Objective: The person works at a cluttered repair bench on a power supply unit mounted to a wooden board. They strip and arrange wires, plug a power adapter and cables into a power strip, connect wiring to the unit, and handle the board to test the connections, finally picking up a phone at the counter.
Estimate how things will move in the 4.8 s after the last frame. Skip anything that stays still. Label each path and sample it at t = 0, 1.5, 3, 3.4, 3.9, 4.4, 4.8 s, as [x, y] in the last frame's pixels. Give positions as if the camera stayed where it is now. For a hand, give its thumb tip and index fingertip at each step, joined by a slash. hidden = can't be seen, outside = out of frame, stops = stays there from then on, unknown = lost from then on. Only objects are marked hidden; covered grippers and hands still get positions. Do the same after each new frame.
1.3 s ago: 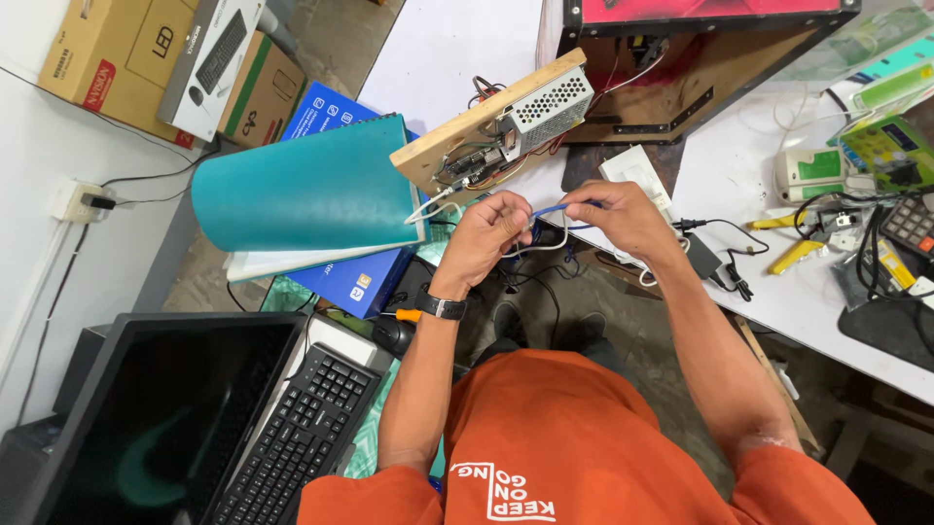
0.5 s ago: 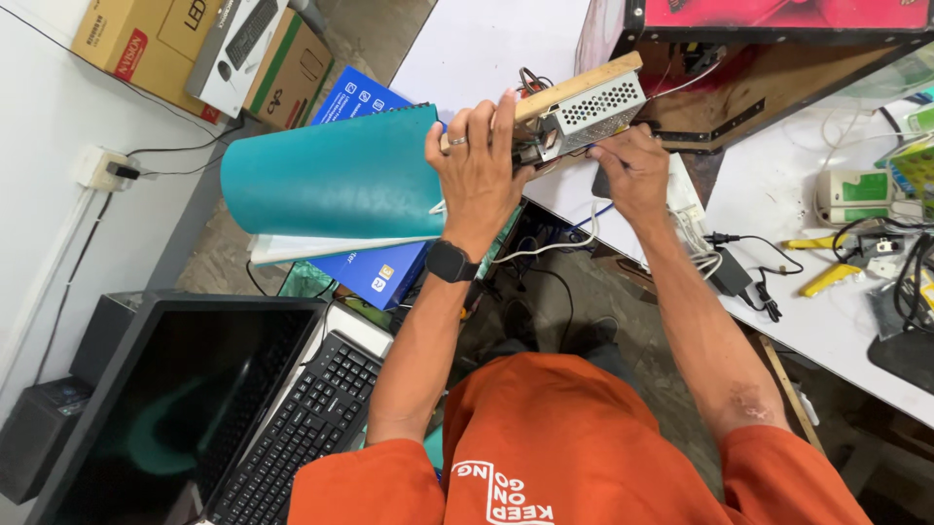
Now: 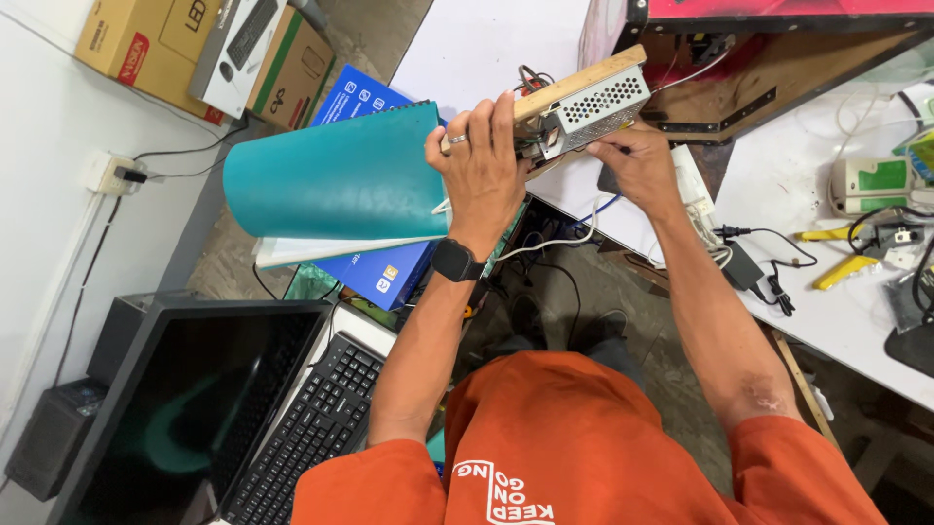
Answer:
wooden board with mounted power supply: [549, 117] [609, 124] stops
blue network cable: [604, 204] [708, 173] [708, 173] [708, 173] [708, 173] hidden hidden
left hand: [521, 159]/[508, 95] [744, 284]/[757, 277] [842, 179]/[872, 138] [904, 55]/outside outside outside outside
right hand: [589, 151]/[590, 140] [811, 293]/[810, 285] [748, 250]/[762, 220] [786, 259]/[793, 248] [840, 245]/[849, 239] outside outside

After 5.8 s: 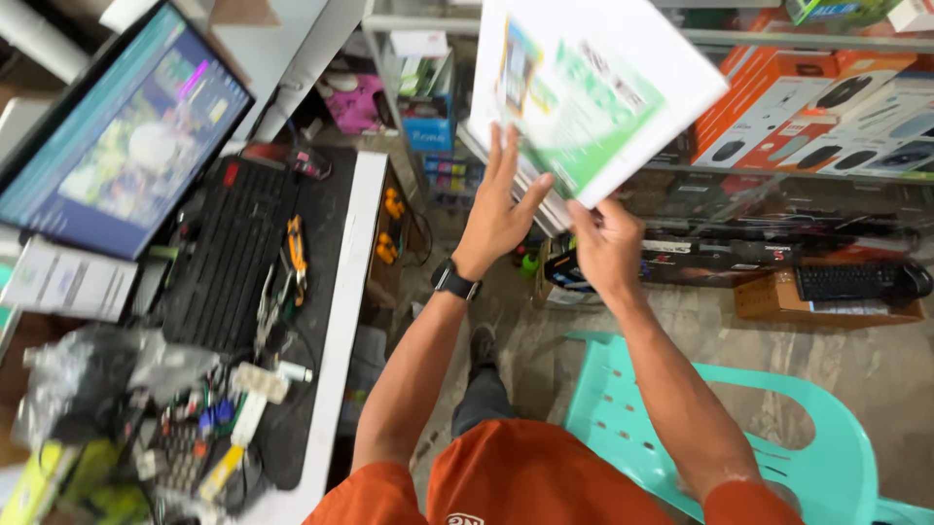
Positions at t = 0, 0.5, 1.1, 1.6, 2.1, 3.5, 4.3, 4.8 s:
wooden board with mounted power supply: [470, 99] outside outside outside outside outside outside outside
printed sign in clear acrylic stand: [584, 95] outside outside hidden hidden hidden hidden hidden
left hand: [546, 181]/[507, 125] [542, 4]/outside [507, 16]/outside [462, 156]/[455, 136] [388, 377]/[382, 363] outside outside outside
right hand: [572, 201]/[575, 189] [527, 16]/[529, 11] outside [467, 122]/[471, 125] [385, 355]/[378, 354] outside outside outside

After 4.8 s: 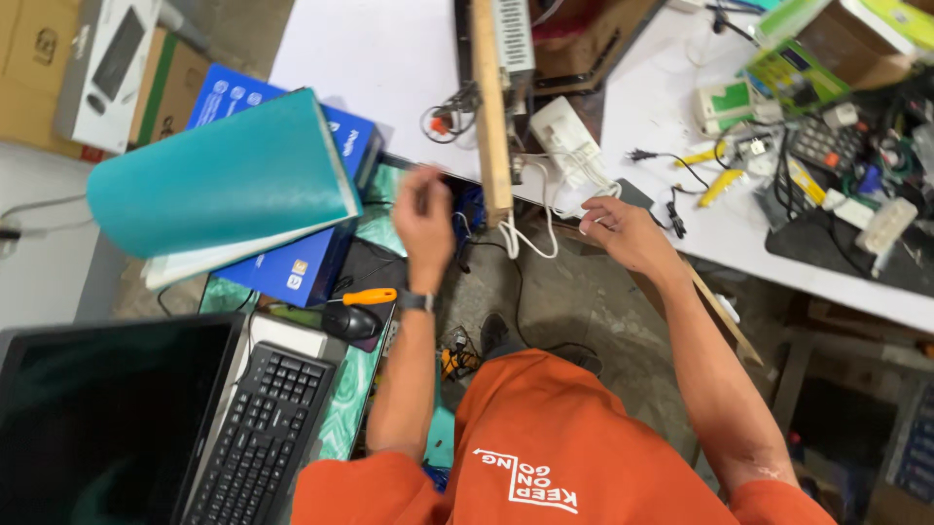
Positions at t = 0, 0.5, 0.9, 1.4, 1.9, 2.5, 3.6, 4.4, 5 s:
wooden board with mounted power supply: [493, 95] [493, 95] [493, 95] [523, 89] [518, 63] [541, 80] [546, 89] [528, 83] [529, 76]
black power cord with orange plug: [444, 120] [474, 129] [611, 168] [813, 161] [671, 107] [562, 36] [577, 71] [663, 64] [676, 75]
white network cable: [547, 248] [547, 248] [561, 234] hidden hidden hidden hidden hidden hidden
left hand: [445, 185]/[434, 163] [413, 140]/[402, 119] [444, 156]/[443, 136] [520, 171]/[513, 129] [549, 234]/[570, 196] [495, 130]/[489, 119] [520, 167]/[521, 116] stops
right hand: [586, 228]/[587, 210] [607, 240]/[608, 219] [585, 243]/[583, 224] [586, 239]/[578, 211] [536, 176]/[556, 126] [587, 131]/[601, 98] [558, 185]/[558, 162] [534, 173]/[551, 138] [541, 171]/[547, 165]

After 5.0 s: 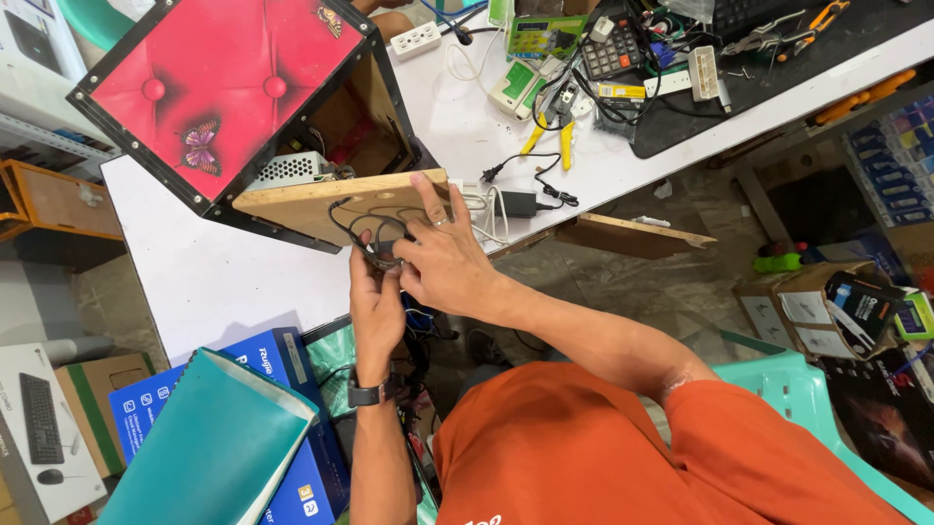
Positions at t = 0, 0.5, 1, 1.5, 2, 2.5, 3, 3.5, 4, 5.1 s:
black power cord with orange plug: [379, 241] [382, 243] [383, 244] [378, 244] [380, 242] [381, 245] [380, 252] [383, 261] [385, 268] [388, 251]
left hand: [392, 265]/[368, 233] [390, 262]/[366, 232] [380, 260]/[359, 241] [374, 262]/[355, 250] [379, 259]/[362, 252] [389, 261]/[366, 236] [387, 267]/[382, 247] [381, 265]/[378, 243] [392, 277]/[365, 248] [386, 263]/[365, 246]
right hand: [409, 268]/[410, 260] [407, 263]/[403, 257] [417, 269]/[388, 244] [410, 273]/[399, 243] [409, 264]/[408, 249] [409, 263]/[405, 250] [395, 274]/[384, 241] [395, 276]/[400, 259] [423, 262]/[396, 256] [396, 280]/[394, 244]

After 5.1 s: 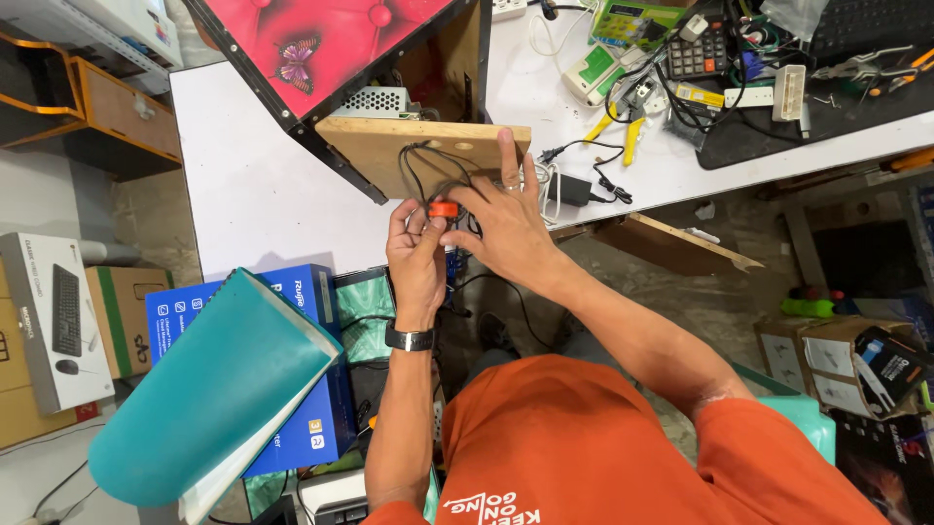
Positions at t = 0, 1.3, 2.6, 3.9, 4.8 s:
wooden board with mounted power supply: [423, 150] [426, 149] [410, 170] [362, 239] [316, 252]
black power cord with orange plug: [442, 209] [445, 264] [598, 281] [528, 182] [623, 157]
left hand: [436, 221]/[418, 200] [464, 253]/[477, 271] [564, 280]/[567, 261] [464, 257]/[419, 238] [378, 249]/[354, 262]
right hand: [447, 238]/[451, 202] [481, 218]/[469, 188] [573, 237]/[567, 233] [576, 167]/[569, 147] [661, 171]/[659, 150]

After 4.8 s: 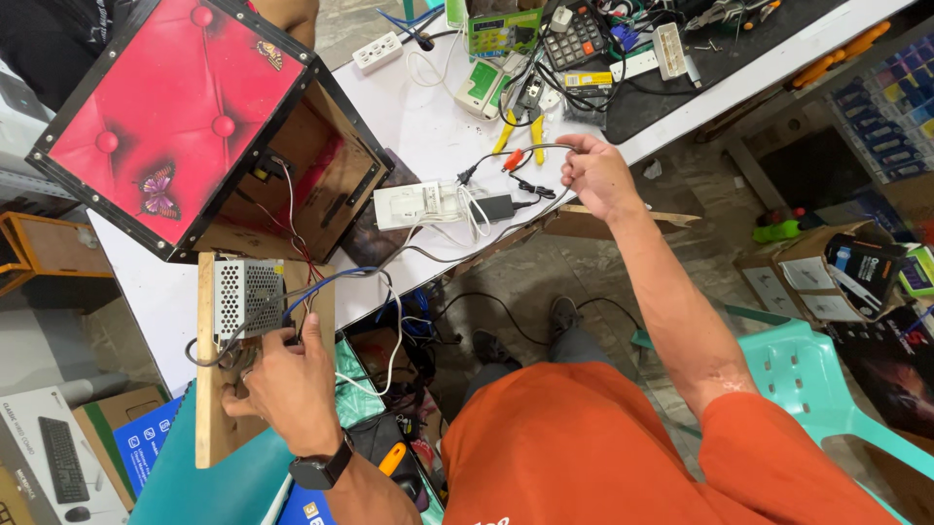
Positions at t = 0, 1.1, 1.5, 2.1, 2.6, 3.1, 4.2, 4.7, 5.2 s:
black power adapter with cord: [495, 207] [495, 207] [495, 207] [495, 207] [469, 183] [462, 172] [450, 175] stops
black power cord with orange plug: [528, 157] [492, 169] [469, 195] [437, 144] [436, 102] [402, 39] [370, 45] [383, 78] hidden
left hand: [313, 320]/[296, 339] [435, 239]/[433, 234] [471, 191]/[477, 192] [439, 143]/[436, 140] [440, 109]/[430, 98] [416, 48]/[408, 45] [224, 462]/[214, 469] [224, 451]/[237, 442] [228, 437]/[237, 431]
right hand: [567, 160]/[559, 141] [517, 168]/[502, 159] [500, 216]/[490, 211] [481, 183]/[474, 171] [441, 71]/[439, 75] [394, 31]/[397, 46] [367, 50]/[363, 44] [362, 62]/[366, 62] [369, 21]/[372, 24]

